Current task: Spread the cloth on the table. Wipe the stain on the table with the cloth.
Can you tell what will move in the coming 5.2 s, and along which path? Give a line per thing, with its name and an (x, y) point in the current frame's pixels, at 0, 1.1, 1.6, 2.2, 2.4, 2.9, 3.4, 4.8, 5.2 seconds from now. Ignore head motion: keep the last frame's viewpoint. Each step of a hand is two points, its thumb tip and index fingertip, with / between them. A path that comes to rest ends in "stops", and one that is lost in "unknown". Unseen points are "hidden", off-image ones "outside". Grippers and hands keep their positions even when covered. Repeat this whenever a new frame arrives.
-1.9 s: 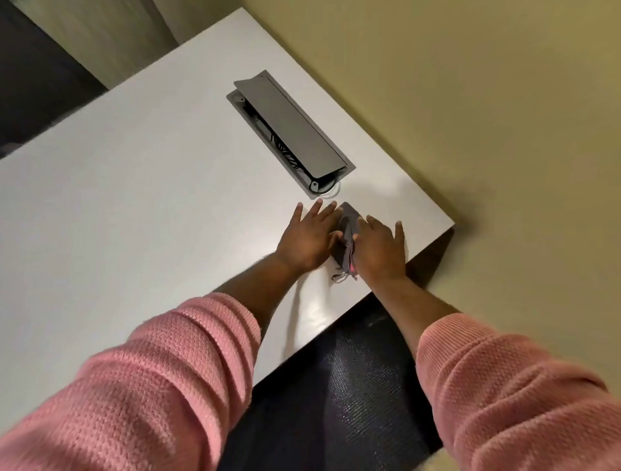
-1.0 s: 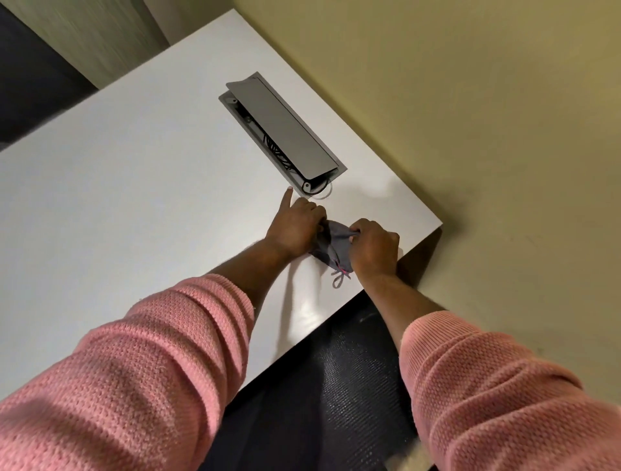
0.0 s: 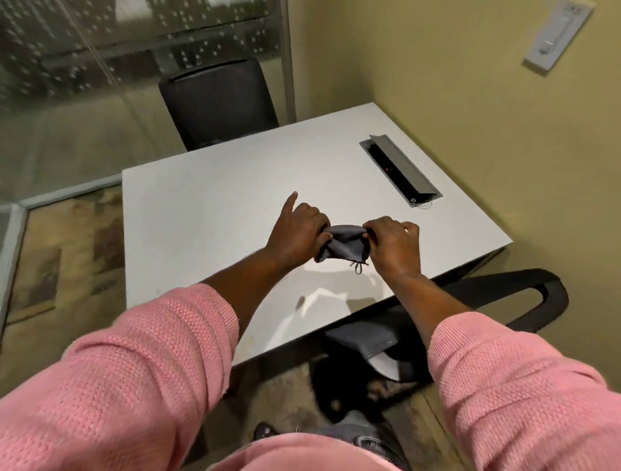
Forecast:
grey cloth with drawstring: (344, 244) (247, 354) (244, 337) (241, 340) (242, 342) (229, 322) (226, 305) (227, 290) (229, 328)
left hand: (324, 234)/(318, 232) (227, 348)/(223, 348) (236, 338)/(220, 330) (258, 332)/(231, 330) (264, 336)/(236, 333) (247, 324)/(231, 313) (244, 307)/(230, 296) (240, 302)/(233, 289) (244, 325)/(229, 315)
right hand: (368, 238)/(362, 231) (264, 329)/(254, 323) (268, 305)/(258, 294) (270, 305)/(262, 288) stops

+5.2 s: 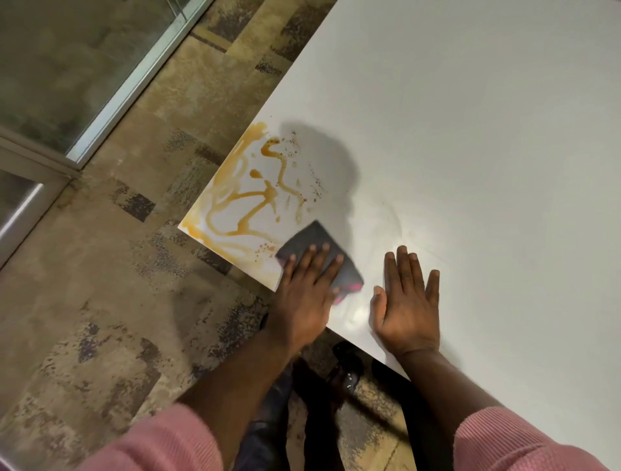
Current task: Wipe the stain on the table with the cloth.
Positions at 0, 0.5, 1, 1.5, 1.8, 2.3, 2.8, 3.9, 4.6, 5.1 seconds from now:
grey cloth with drawstring: (319, 260) (300, 286) (295, 265) (270, 256) (253, 225) (214, 217) (208, 204) (235, 208) (244, 158) (259, 144)
left hand: (335, 277)/(333, 246) (313, 317)/(309, 281) (315, 288)/(295, 249) (292, 277)/(280, 243) (277, 238)/(258, 210) (238, 230)/(218, 206) (234, 220)/(212, 195) (246, 233)/(247, 199) (253, 178)/(257, 151) (266, 169)/(270, 141)
right hand: (383, 289)/(396, 255) (381, 288)/(395, 256) (350, 262)/(364, 230) (347, 260)/(361, 228) (347, 261)/(361, 229) (345, 263)/(361, 232) (340, 267)/(356, 234) (323, 249)/(354, 229) (327, 250)/(359, 230) (326, 250)/(359, 230)

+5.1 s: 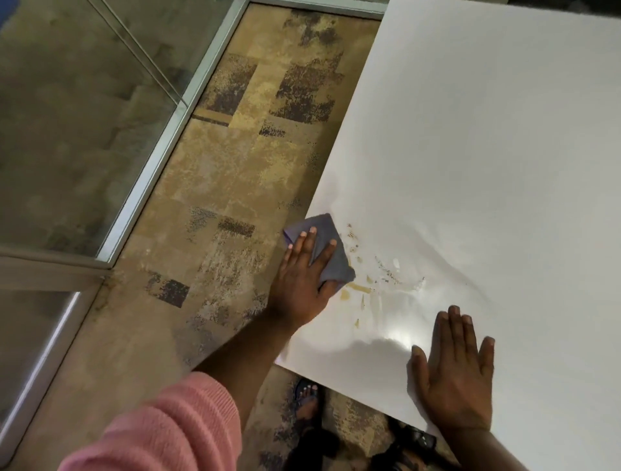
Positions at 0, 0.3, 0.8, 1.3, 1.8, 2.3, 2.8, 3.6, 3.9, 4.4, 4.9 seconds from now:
grey cloth with drawstring: (320, 250) (333, 223) (359, 216) (378, 285) (387, 358) (411, 362) (419, 334) (365, 272) (374, 209) (345, 199) (359, 242)
left hand: (335, 275)/(329, 241) (352, 254)/(344, 223) (373, 244)/(369, 211) (395, 315)/(397, 280) (405, 399)/(404, 353) (358, 368)/(356, 325) (324, 323)/(300, 286) (324, 308)/(302, 273) (327, 308)/(303, 272) (325, 307)/(300, 272) (318, 304)/(298, 271)
right hand: (422, 352)/(448, 318) (422, 352)/(448, 318) (421, 350)/(447, 317) (425, 351)/(447, 316) (438, 363)/(436, 335) (439, 376)/(433, 377) (428, 353)/(436, 324) (351, 292)/(350, 255) (354, 217)/(362, 185) (333, 208)/(336, 176) (350, 252)/(348, 220)

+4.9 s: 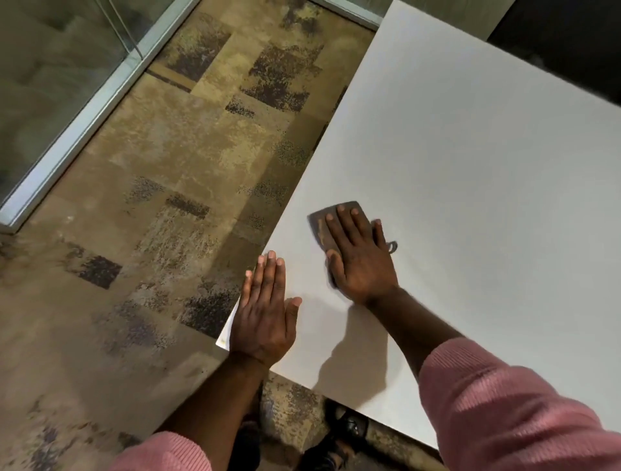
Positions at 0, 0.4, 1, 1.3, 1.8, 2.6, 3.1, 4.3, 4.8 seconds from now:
grey cloth with drawstring: (342, 238) (355, 298) (430, 348) (405, 293) (411, 388) (431, 415) (416, 410) (296, 232) (266, 292)
left hand: (294, 297)/(276, 261) (292, 298)/(279, 264) (291, 299)/(280, 264) (291, 299)/(281, 263) (293, 298)/(281, 264) (295, 302)/(279, 265) (291, 301)/(275, 265) (304, 238)/(278, 208) (263, 287)/(242, 266)
right hand: (332, 247)/(333, 214) (344, 313)/(351, 276) (402, 351)/(418, 317) (391, 303)/(405, 270) (387, 395)/(410, 360) (396, 414)/(426, 386) (394, 419)/(415, 382) (318, 295)/(322, 260) (317, 293)/(322, 257)

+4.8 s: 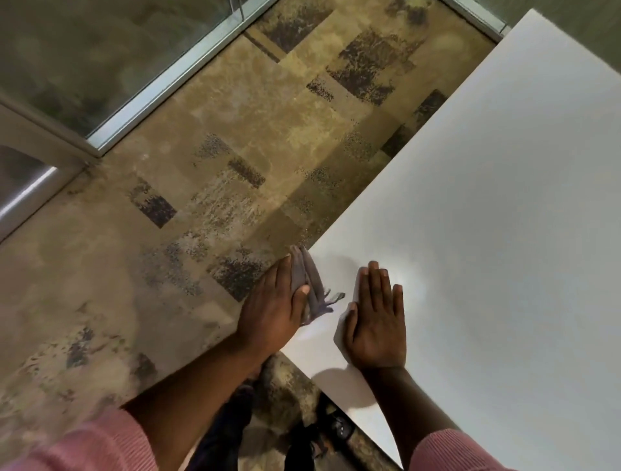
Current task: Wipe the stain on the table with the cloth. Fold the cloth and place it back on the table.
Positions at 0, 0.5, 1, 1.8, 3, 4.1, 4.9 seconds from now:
grey cloth with drawstring: (306, 286) (297, 294) (294, 293) (367, 430) (276, 302) (344, 257) (338, 271)
left hand: (305, 280)/(290, 253) (294, 289)/(282, 264) (281, 292)/(269, 277) (380, 441)/(340, 424) (268, 305)/(256, 288) (339, 240)/(343, 218) (336, 247)/(362, 250)
right hand: (355, 302)/(370, 268) (352, 303)/(368, 270) (351, 304)/(369, 270) (352, 305)/(369, 270) (348, 306)/(369, 271) (352, 297)/(374, 269) (337, 293)/(351, 270)

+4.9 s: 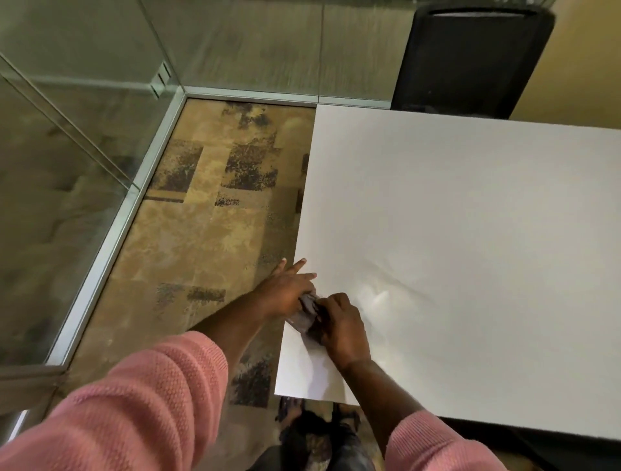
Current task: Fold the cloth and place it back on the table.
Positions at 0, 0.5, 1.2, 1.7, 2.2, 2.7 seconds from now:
grey cloth with drawstring: (309, 315) (378, 313) (607, 346) outside outside outside
left hand: (298, 301)/(314, 292) (374, 303)/(381, 297) (609, 322)/outside outside outside outside
right hand: (316, 328)/(315, 309) (412, 320)/(405, 306) outside outside outside outside

